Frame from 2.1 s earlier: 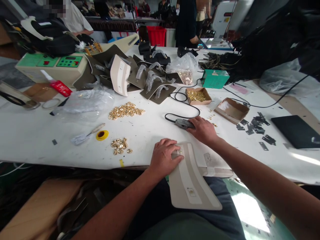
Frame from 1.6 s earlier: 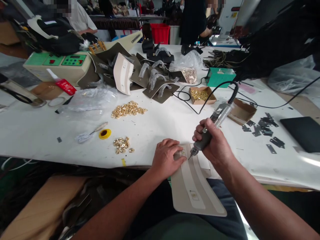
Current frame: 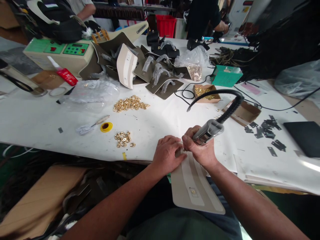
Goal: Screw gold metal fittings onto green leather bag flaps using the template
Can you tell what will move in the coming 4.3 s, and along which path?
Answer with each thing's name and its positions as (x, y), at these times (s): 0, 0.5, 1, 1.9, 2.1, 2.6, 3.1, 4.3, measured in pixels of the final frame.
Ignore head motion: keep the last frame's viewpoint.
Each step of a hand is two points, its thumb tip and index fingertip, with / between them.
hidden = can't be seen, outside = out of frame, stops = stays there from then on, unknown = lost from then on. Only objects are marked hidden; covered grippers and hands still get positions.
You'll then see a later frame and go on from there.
green leather flap with beige backing and handle: (194, 182) (185, 171) (181, 167) (180, 157) (179, 155) (179, 163) (183, 170) (183, 159)
grey electric screwdriver: (204, 134) (218, 121) (201, 133) (225, 143) stops
left hand: (185, 155)/(186, 148) (184, 155)/(186, 148) (185, 155)/(187, 149) (197, 164)/(197, 152) (201, 165)/(194, 151) (201, 166)/(197, 155) (207, 166)/(207, 160) (199, 158)/(200, 147)
right hand: (183, 137)/(191, 142) (195, 132)/(196, 131) (204, 140)/(199, 130) (228, 171)/(215, 168) (227, 169)/(234, 161) (219, 165)/(215, 159) (220, 170)/(209, 164) (240, 162)/(228, 170)

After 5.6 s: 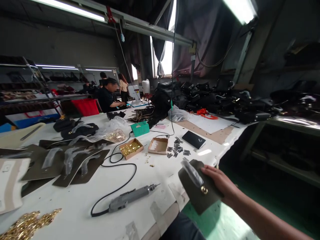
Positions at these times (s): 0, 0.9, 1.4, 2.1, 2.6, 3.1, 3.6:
green leather flap with beige backing and handle: (199, 185) (204, 124) stops
cardboard tray with whitish contents: (158, 145) (158, 145) (164, 141) (168, 140) stops
cardboard tray of gold fittings: (131, 148) (131, 148) (131, 148) (128, 148) (123, 148) stops
right hand: (201, 167)/(203, 172) (166, 146)/(170, 141) (170, 142)/(170, 140) (147, 134)/(145, 139) (137, 137)/(137, 143) (137, 151)/(139, 144) (138, 150)/(140, 148)

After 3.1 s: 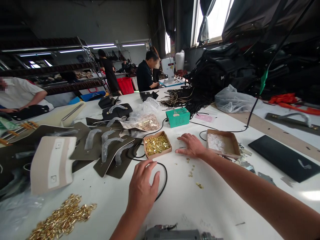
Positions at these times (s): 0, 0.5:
left hand: (155, 172)/(156, 163) (148, 198)/(150, 192)

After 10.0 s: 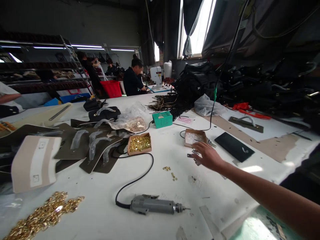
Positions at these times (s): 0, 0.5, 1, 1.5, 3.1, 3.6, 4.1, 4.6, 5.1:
cardboard tray with whitish contents: (195, 138) (185, 137) (160, 138) (163, 139) stops
green leather flap with beige backing and handle: (36, 162) (36, 162) (36, 162) (36, 162) (36, 162) (36, 165) (30, 189) outside outside
right hand: (194, 156)/(191, 149) (185, 147)/(184, 149) (162, 146)/(160, 141) outside unknown

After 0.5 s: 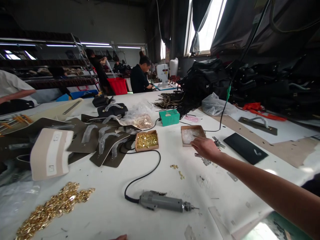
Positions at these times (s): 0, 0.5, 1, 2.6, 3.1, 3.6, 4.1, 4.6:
cardboard tray with whitish contents: (193, 135) (167, 135) (170, 137) stops
green leather flap with beige backing and handle: (51, 153) (51, 153) (51, 153) (51, 153) (51, 155) (48, 177) outside outside
right hand: (193, 145)/(192, 147) (169, 143)/(167, 139) outside unknown

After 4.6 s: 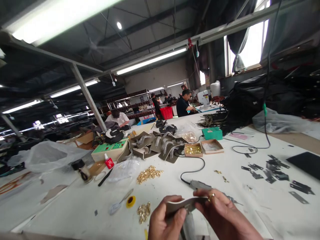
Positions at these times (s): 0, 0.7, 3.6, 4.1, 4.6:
green leather flap with beige backing and handle: (186, 208) (190, 215) hidden (190, 207) (197, 222)
small gold metal fitting: (212, 196) (191, 204) hidden hidden hidden
left hand: (184, 208)/(183, 202) (190, 210)/(190, 205) unknown
right hand: (213, 197)/(206, 198) (191, 204)/(193, 210) unknown

